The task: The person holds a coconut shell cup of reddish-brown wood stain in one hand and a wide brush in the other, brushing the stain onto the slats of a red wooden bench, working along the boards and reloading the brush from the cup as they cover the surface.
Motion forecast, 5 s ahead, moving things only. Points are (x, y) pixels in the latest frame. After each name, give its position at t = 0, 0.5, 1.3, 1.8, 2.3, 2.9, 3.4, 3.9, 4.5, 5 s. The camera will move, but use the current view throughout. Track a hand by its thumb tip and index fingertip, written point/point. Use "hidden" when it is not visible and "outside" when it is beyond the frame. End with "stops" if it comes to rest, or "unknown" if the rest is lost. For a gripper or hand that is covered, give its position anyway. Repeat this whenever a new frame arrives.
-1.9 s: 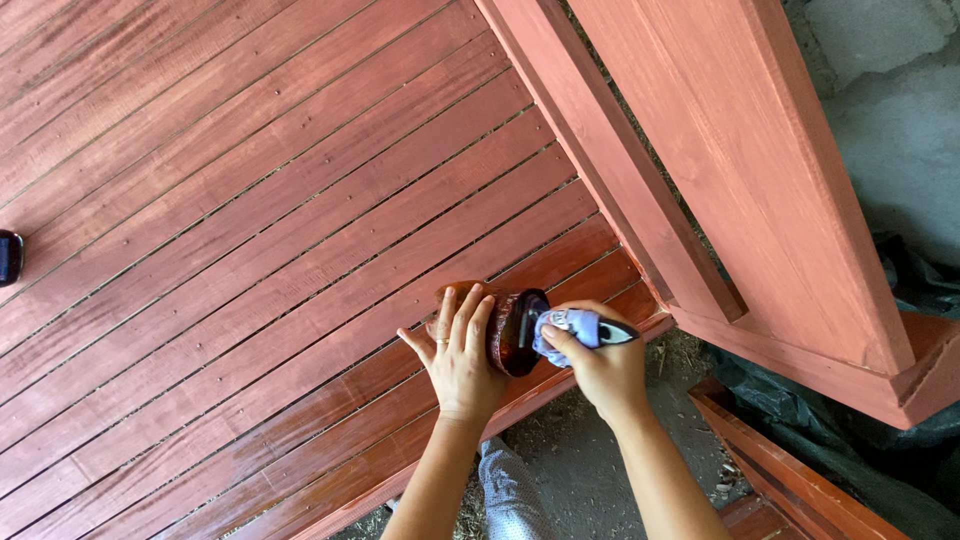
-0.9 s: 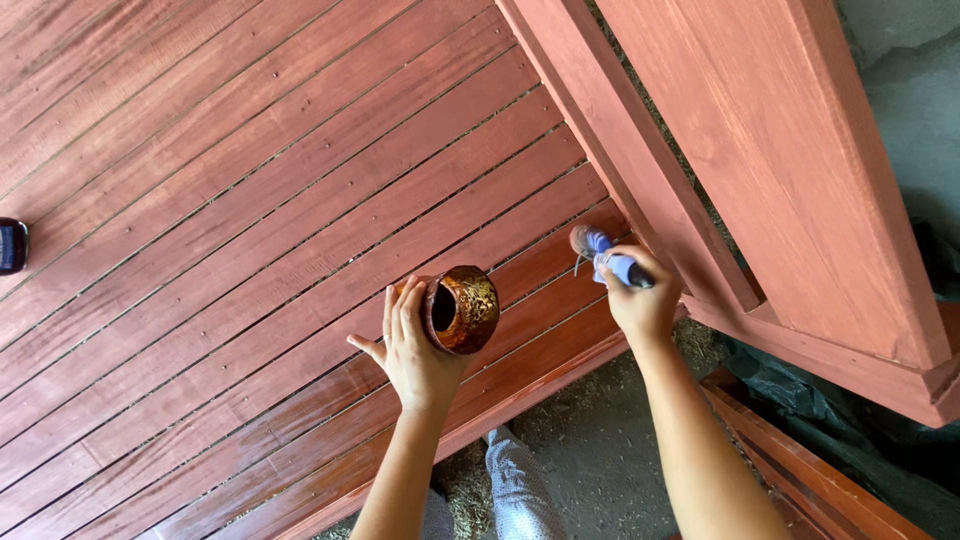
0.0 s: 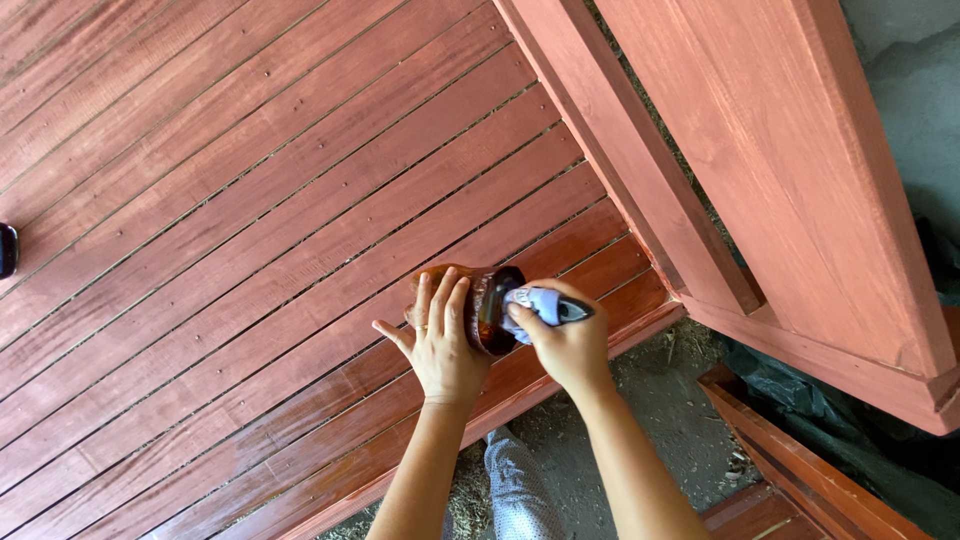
round brown stain cup: (483, 310) (433, 299) (403, 320) (418, 321) (416, 326) (308, 365) (274, 418) (153, 532) outside outside
wide brush wrapped in blue cloth: (534, 307) (590, 279) (611, 249) (584, 259) (615, 266) (382, 402) (634, 241) (360, 387) outside (317, 417)
left hand: (487, 331)/(461, 277) (460, 321)/(389, 278) (438, 343)/(356, 302) (450, 344)/(372, 300) (447, 349)/(366, 304) (358, 371)/(251, 367) (321, 416)/(225, 428) (202, 518)/outside outside outside
right hand: (517, 307)/(526, 296) (595, 279)/(604, 271) (589, 283)/(582, 270) (593, 283)/(587, 266) (611, 294)/(604, 271) (383, 404)/(375, 399) (621, 256)/(619, 243) (361, 395)/(353, 385) outside (315, 421)/(315, 409)

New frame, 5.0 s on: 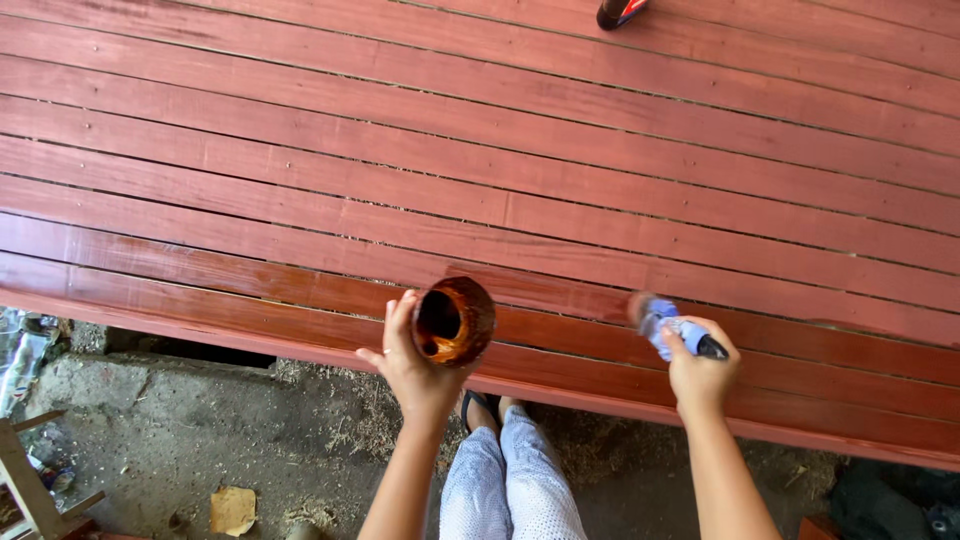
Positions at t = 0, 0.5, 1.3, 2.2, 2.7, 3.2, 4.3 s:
round brown stain cup: (453, 322) (504, 307) (351, 293) (246, 300) (254, 281) (298, 277) (398, 273)
wide brush wrapped in blue cloth: (674, 328) (538, 304) (511, 301) (534, 296) (429, 263) (520, 310) (463, 328)
left hand: (481, 346)/(409, 298) (527, 325)/(476, 275) (385, 312)/(308, 276) (286, 322)/(201, 277) (295, 306)/(208, 258) (335, 305)/(255, 250) (428, 305)/(366, 243)
right hand: (667, 330)/(678, 323) (519, 303)/(526, 287) (508, 304)/(515, 296) (526, 296)/(545, 286) (428, 266)/(436, 253) (515, 322)/(515, 309) (454, 346)/(457, 345)

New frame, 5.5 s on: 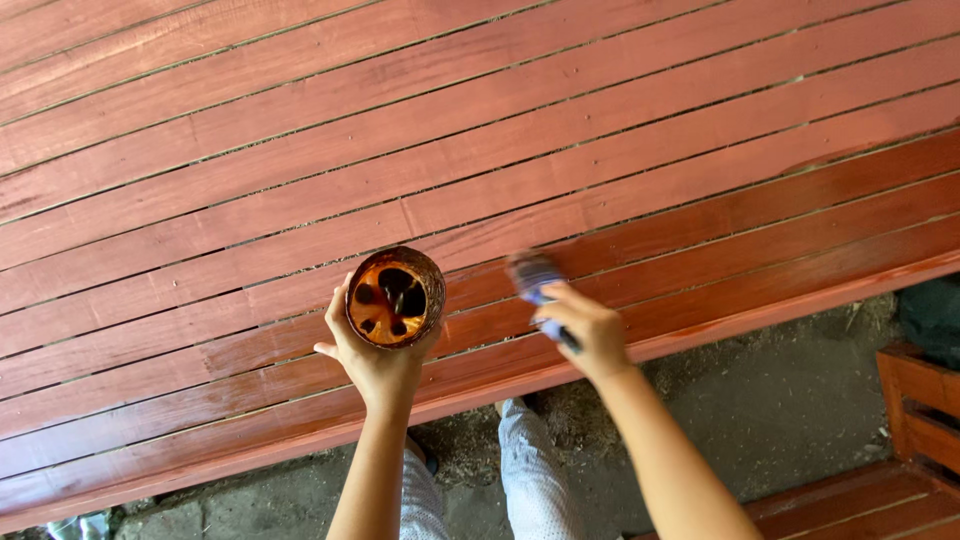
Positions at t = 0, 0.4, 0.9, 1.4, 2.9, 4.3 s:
round brown stain cup: (394, 297) (369, 306) (204, 386) (38, 521) (154, 440) (17, 509)
wide brush wrapped in blue cloth: (546, 299) (570, 280) (354, 341) (125, 420) (114, 447) (346, 332)
left hand: (438, 317)/(349, 283) (413, 319)/(321, 296) (260, 387)/(155, 384) (107, 500)/outside (190, 440)/(95, 445) (70, 508)/outside
right hand: (549, 322)/(543, 316) (573, 301)/(564, 284) (354, 357)/(345, 354) (134, 421)/(112, 418) (103, 454)/(94, 437) (341, 330)/(341, 324)

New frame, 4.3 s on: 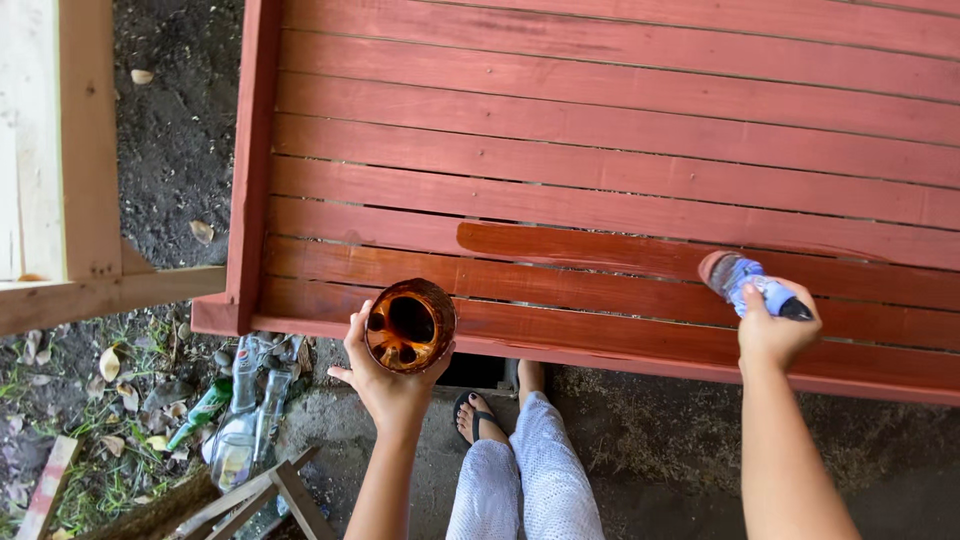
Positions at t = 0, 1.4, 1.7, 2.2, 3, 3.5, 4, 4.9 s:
round brown stain cup: (410, 326) (461, 245) (484, 245) (507, 255) (224, 316) (301, 302) (314, 289) (286, 303)
wide brush wrapped in blue cloth: (753, 287) (521, 287) (648, 290) (731, 300) (353, 247) (476, 236) (566, 269) (446, 245)
left hand: (449, 346)/(367, 310) (505, 268)/(426, 226) (523, 269)/(449, 226) (542, 283)/(470, 232) (283, 326)/(177, 306) (346, 319)/(254, 289) (362, 298)/(268, 277) (338, 308)/(245, 298)
right hand: (737, 284)/(754, 278) (517, 300)/(520, 290) (648, 319)/(648, 301) (722, 317)/(728, 300) (357, 250)/(360, 235) (472, 239)/(485, 224) (553, 275)/(562, 260) (443, 254)/(448, 239)

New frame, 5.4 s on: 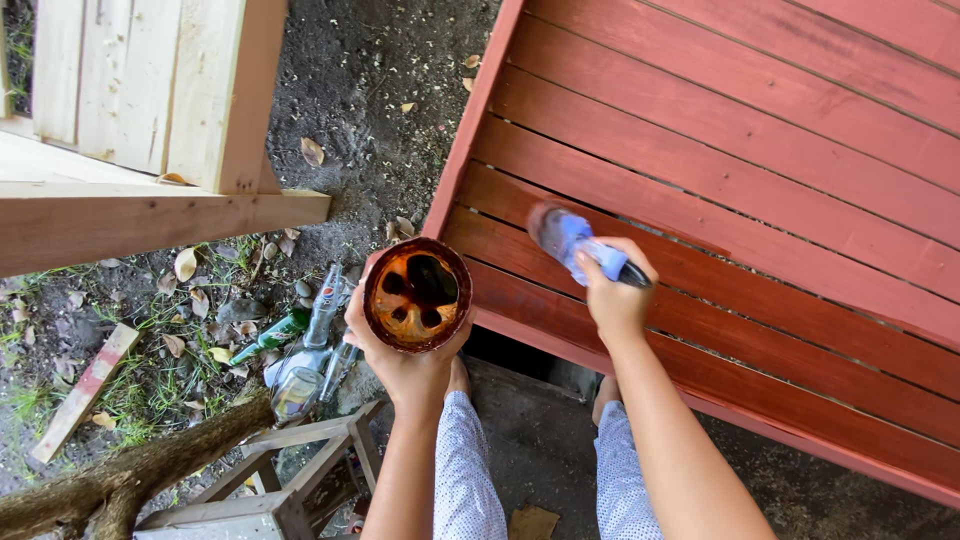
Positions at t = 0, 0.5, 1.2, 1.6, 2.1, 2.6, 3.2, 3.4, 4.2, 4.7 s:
round brown stain cup: (417, 295) (406, 293) (405, 286) (406, 273) (420, 265) (424, 263) (418, 263) (422, 265) (414, 259) (576, 269)
wide brush wrapped in blue cloth: (583, 247) (558, 239) (514, 204) (494, 212) (509, 207) (574, 209) (525, 200) (523, 206) (531, 228) (725, 308)
left hand: (468, 312)/(369, 278) (456, 314)/(355, 276) (453, 309)/(354, 270) (456, 293)/(355, 252) (469, 286)/(369, 243) (472, 284)/(375, 240) (469, 289)/(370, 242) (475, 287)/(379, 244) (469, 284)/(376, 239) (616, 303)/(537, 242)
right hand: (567, 240)/(579, 231) (538, 231)/(551, 223) (505, 196)/(516, 188) (494, 200)/(504, 194) (498, 198)/(510, 188) (544, 210)/(556, 200) (519, 198)/(534, 187) (522, 204)/(532, 193) (524, 225)/(536, 213) (720, 310)/(739, 303)

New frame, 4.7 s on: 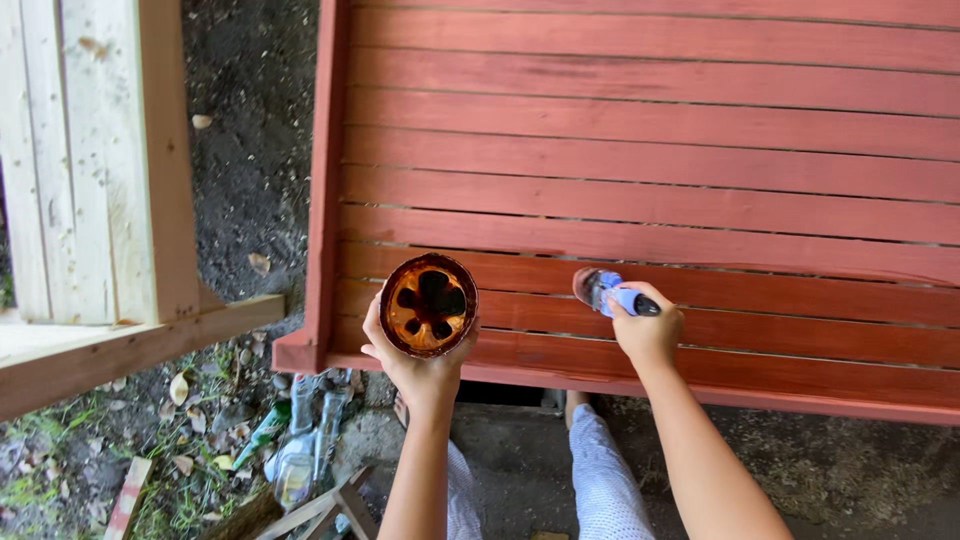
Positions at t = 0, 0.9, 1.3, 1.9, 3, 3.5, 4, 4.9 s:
round brown stain cup: (429, 305) (576, 299) (632, 389) (811, 474) outside outside outside outside
wide brush wrapped in blue cloth: (612, 294) (854, 350) outside outside outside outside outside outside
left hand: (475, 321)/(387, 293) (623, 341)/(530, 264) (670, 451)/(574, 335) outside/(784, 405) outside outside outside outside
right hand: (609, 297)/(621, 287) (852, 357)/(873, 342) outside outside outside outside outside outside

